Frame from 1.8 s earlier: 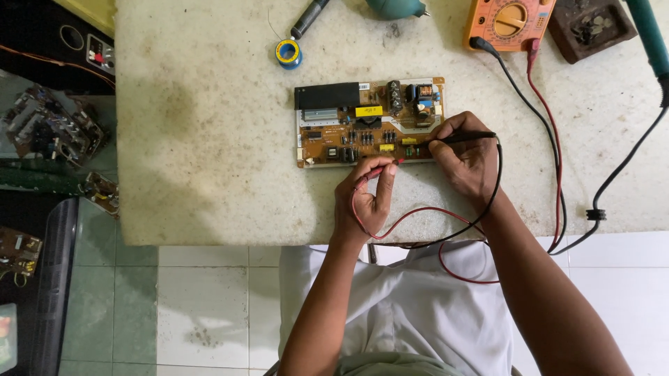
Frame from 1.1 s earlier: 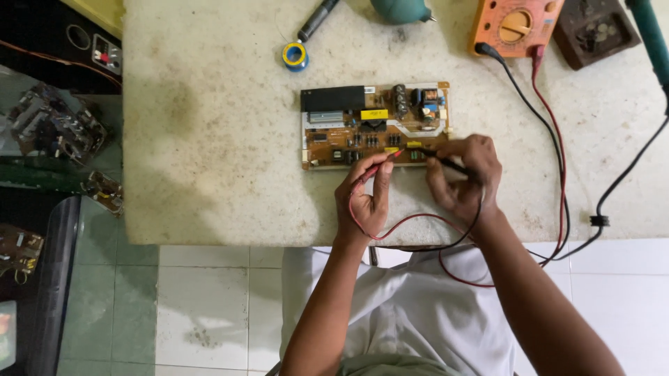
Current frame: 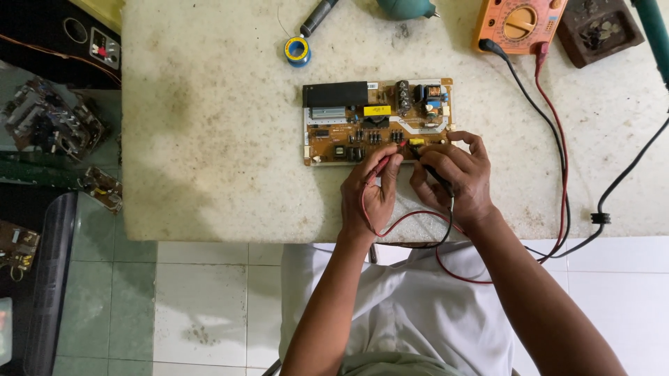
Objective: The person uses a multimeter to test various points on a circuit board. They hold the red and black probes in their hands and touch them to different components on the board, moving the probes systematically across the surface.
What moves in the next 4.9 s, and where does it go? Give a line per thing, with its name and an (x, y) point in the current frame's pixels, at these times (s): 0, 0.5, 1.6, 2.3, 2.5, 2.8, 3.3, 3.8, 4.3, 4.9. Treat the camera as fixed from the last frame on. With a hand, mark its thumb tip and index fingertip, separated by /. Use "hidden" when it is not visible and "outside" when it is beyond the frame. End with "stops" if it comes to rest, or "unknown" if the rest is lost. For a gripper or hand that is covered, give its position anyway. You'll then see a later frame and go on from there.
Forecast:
red multimeter probe: (384, 162) (381, 165) (380, 168) (378, 144) (378, 139) (373, 142) (378, 160) (380, 159) (354, 157) (353, 161)
black multimeter probe: (432, 170) (432, 166) (446, 162) (447, 163) (447, 164) (447, 160) (444, 158) (442, 160) (443, 167) (444, 155)
left hand: (396, 154)/(396, 145) (395, 155)/(395, 148) (392, 161)/(392, 158) (393, 140)/(393, 142) (395, 137)/(392, 138) (389, 139)/(390, 142) (393, 156)/(392, 153) (395, 155)/(394, 153) (363, 150)/(365, 147) (362, 156)/(362, 155)
right hand: (416, 163)/(420, 166) (415, 158)/(428, 160) (426, 158)/(439, 159) (425, 159)/(438, 160) (426, 158)/(439, 159) (424, 158)/(438, 155) (421, 155)/(432, 152) (418, 155)/(428, 156) (417, 161)/(428, 160) (417, 154)/(425, 150)

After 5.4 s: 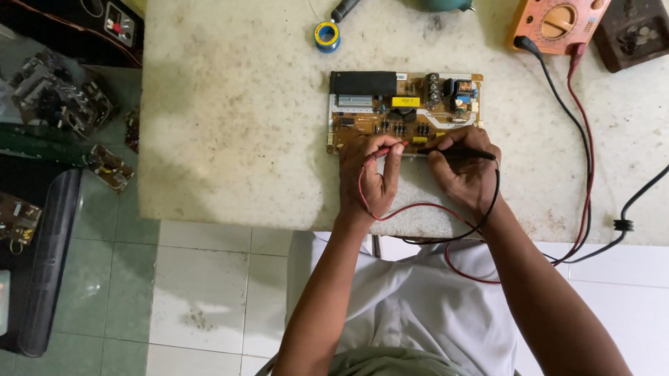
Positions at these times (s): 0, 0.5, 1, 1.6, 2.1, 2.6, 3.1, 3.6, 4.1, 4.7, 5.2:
red multimeter probe: (384, 151) (384, 150) (384, 151) (384, 149) (381, 147) (380, 148) (379, 148) (377, 148) (377, 147) (375, 162) (374, 170)
black multimeter probe: (462, 153) (462, 153) (460, 153) (458, 153) (457, 151) (455, 152) (454, 151) (451, 152) (452, 152) (448, 143) (436, 149)
left hand: (398, 148)/(396, 146) (399, 145)/(397, 145) (397, 146)/(396, 145) (396, 143)/(397, 145) (394, 142)/(394, 143) (394, 143)/(394, 143) (394, 142)/(393, 144) (390, 141)/(390, 142) (391, 142)/(390, 142) (389, 157)/(383, 154) (388, 164)/(385, 162)
right hand: (433, 152)/(443, 147) (430, 155)/(441, 148) (430, 155)/(440, 149) (429, 155)/(440, 148) (427, 154)/(438, 147) (424, 154)/(435, 148) (425, 153)/(436, 149) (422, 154)/(434, 148) (422, 154)/(433, 148) (419, 139)/(430, 136) (407, 148)/(418, 139)

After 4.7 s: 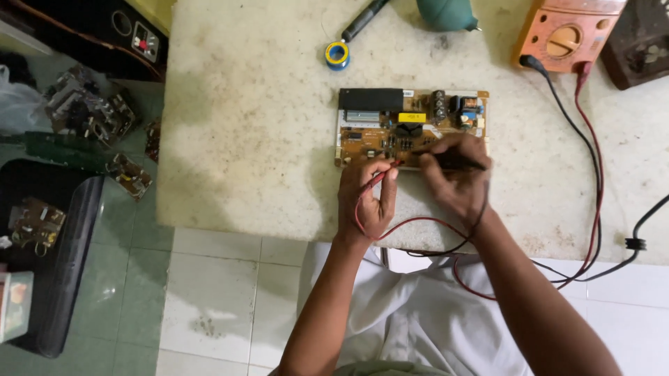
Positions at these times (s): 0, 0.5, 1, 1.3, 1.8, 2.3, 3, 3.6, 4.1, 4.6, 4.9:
brown circuit board: (412, 128) (412, 128) (412, 128) (412, 128) (412, 128) (412, 128) (412, 128) (413, 131) (425, 118) (428, 124) (431, 125)
red multimeter probe: (379, 176) (379, 184) (380, 186) (380, 187) (384, 188) (385, 190) (318, 183) (321, 155) (318, 142) (320, 147) (320, 150)
black multimeter probe: (452, 159) (440, 165) (439, 164) (443, 162) (437, 162) (434, 163) (463, 156) (504, 155) (548, 142) stops
left hand: (393, 171)/(388, 169) (392, 178)/(390, 176) (395, 178)/(392, 175) (394, 179)/(390, 177) (397, 182)/(396, 179) (397, 182)/(395, 180) (326, 175)/(317, 175) (326, 138)/(329, 129) (349, 144)/(326, 119) (352, 154)/(329, 122) (356, 156)/(331, 124)
right hand: (423, 154)/(435, 152) (412, 163)/(423, 154) (411, 162)/(423, 156) (415, 159)/(426, 156) (408, 159)/(421, 153) (410, 161)/(420, 155) (431, 143)/(442, 139) (463, 156)/(495, 148) (504, 131)/(544, 131) stops

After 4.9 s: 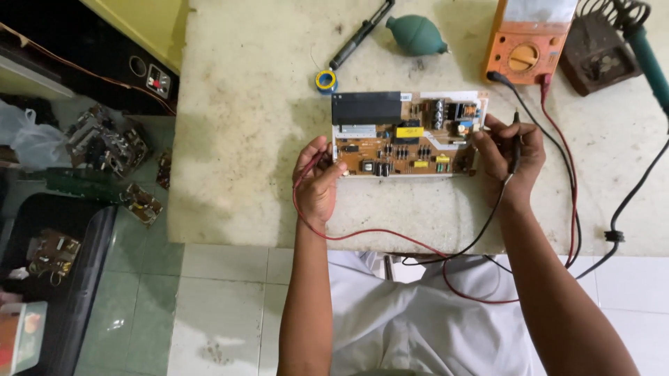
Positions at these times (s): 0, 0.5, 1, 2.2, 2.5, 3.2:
brown circuit board: (409, 135) (409, 134) (409, 133) (408, 161) (402, 109) (415, 86)
red multimeter probe: (313, 163) (312, 161) (311, 161) hidden hidden (353, 155)
black multimeter probe: (515, 143) (514, 143) (516, 143) (518, 144) (505, 153) (478, 139)
left hand: (345, 167)/(321, 140) (328, 166)/(320, 141) (331, 164)/(319, 140) (337, 159)/(351, 157) (342, 156)/(348, 144) (381, 159)/(367, 126)
right hand: (475, 133)/(505, 135) (477, 135)/(503, 137) (481, 133)/(505, 138) (481, 135)/(504, 137) (486, 129)/(476, 124) (455, 129)/(462, 104)

